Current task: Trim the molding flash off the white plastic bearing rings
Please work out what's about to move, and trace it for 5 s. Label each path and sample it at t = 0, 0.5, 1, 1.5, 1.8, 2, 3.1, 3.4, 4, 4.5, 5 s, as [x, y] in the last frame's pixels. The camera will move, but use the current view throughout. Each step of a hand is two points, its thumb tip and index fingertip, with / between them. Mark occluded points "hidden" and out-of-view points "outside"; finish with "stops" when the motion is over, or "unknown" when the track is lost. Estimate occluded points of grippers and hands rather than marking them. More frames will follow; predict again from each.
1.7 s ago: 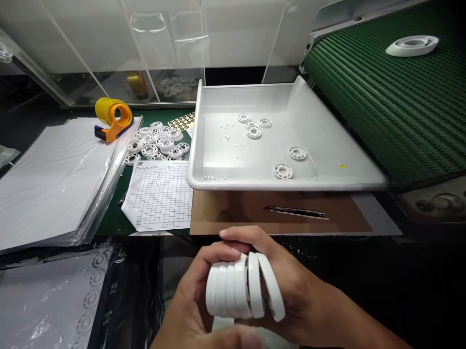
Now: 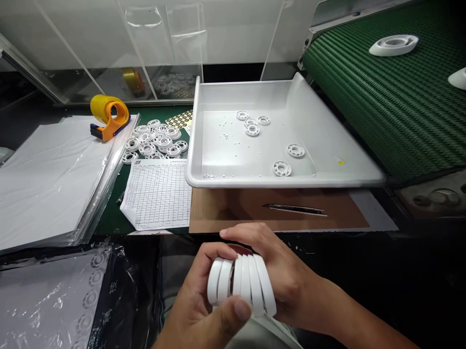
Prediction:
stack of white bearing rings: [241, 284] [242, 285] [244, 285] [234, 280] [218, 273] [214, 272] [217, 274] [218, 268] [215, 272] stops
left hand: [250, 296]/[235, 262] [254, 315]/[233, 260] [250, 312]/[231, 255] [258, 315]/[229, 253] [236, 287]/[220, 247] [220, 277]/[216, 246] [207, 270]/[215, 246] [209, 257]/[220, 244] [194, 252]/[223, 249] [198, 262]/[225, 249] [197, 247]/[227, 249]
right hand: [239, 280]/[226, 238] [243, 295]/[224, 247] [238, 304]/[225, 241] [228, 312]/[221, 246] [232, 311]/[220, 276] [257, 295]/[240, 266] [250, 307]/[233, 300] [240, 298]/[230, 277] [286, 241]/[264, 243] [239, 314]/[241, 302] [293, 249]/[274, 244]

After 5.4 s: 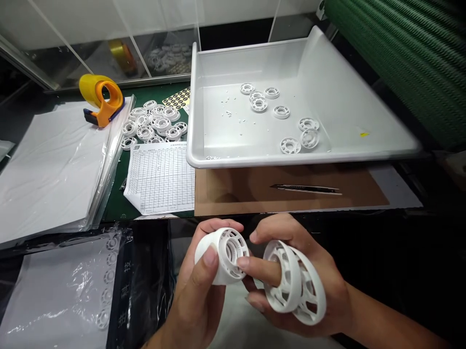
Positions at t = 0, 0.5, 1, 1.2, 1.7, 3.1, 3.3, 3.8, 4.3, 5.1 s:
stack of white bearing rings: [222, 256] [222, 259] hidden [302, 245] [280, 289] [273, 291] [267, 277] [268, 284] [299, 223] hidden
left hand: [214, 239]/[235, 230] [216, 245]/[236, 232] [196, 241]/[231, 233] [195, 245]/[232, 235] [193, 250]/[226, 234] [184, 243]/[226, 235] [188, 243]/[227, 234] [191, 239]/[227, 231] [183, 230]/[236, 230] [179, 236]/[229, 232]
right hand: [249, 279]/[242, 267] [247, 276]/[242, 264] [330, 240]/[305, 221] [258, 272]/[257, 258] [251, 305]/[236, 268] [238, 267]/[231, 263] [233, 266]/[236, 242] [238, 262]/[232, 252] [287, 258]/[272, 240] [255, 287]/[249, 228]

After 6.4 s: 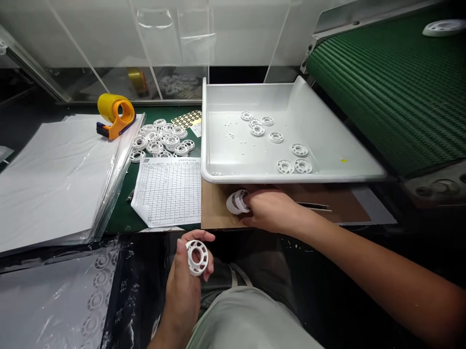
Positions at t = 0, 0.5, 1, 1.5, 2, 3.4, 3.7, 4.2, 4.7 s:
white plastic bearing ring: [197, 257] [232, 226] [213, 224] [218, 247] [248, 263] [239, 268] [239, 265] [239, 264] [223, 244]
slim metal trimming knife: [306, 206] [306, 206] [306, 206] [300, 197] [303, 218] [259, 257] [260, 255] [264, 265] [309, 212]
left hand: [182, 233]/[208, 237] [247, 220]/[244, 205] [209, 202]/[219, 213] [202, 223]/[228, 220] [233, 256]/[248, 233] [226, 274]/[232, 235] [224, 271]/[230, 233] [217, 261]/[229, 231] [221, 246]/[215, 239]
right hand: [243, 219]/[249, 212] [242, 216]/[246, 211] [265, 216]/[255, 208] [288, 201]/[275, 196] [292, 228]/[270, 215] [253, 267]/[228, 243] [249, 263]/[226, 244] [265, 276]/[238, 259] [292, 205]/[286, 209]

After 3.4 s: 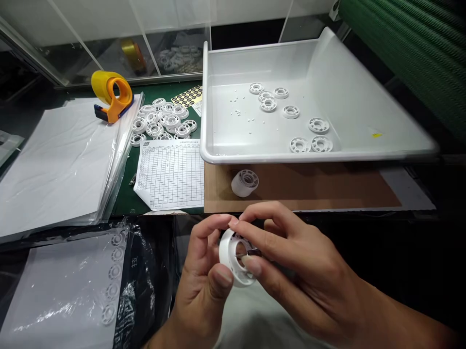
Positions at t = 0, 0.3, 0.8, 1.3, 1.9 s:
white plastic bearing ring: [237, 257] [238, 253] [238, 252] [222, 229] [239, 192]
slim metal trimming knife: hidden hidden [262, 263] [325, 195] [353, 185]
left hand: [221, 263]/[231, 220] [221, 258]/[229, 218] [213, 248]/[228, 215] [218, 231]/[215, 224] [246, 199]/[246, 196]
right hand: [254, 255]/[226, 229] [251, 250]/[225, 230] [269, 266]/[237, 247] [304, 188]/[298, 193] [304, 183]/[294, 176]

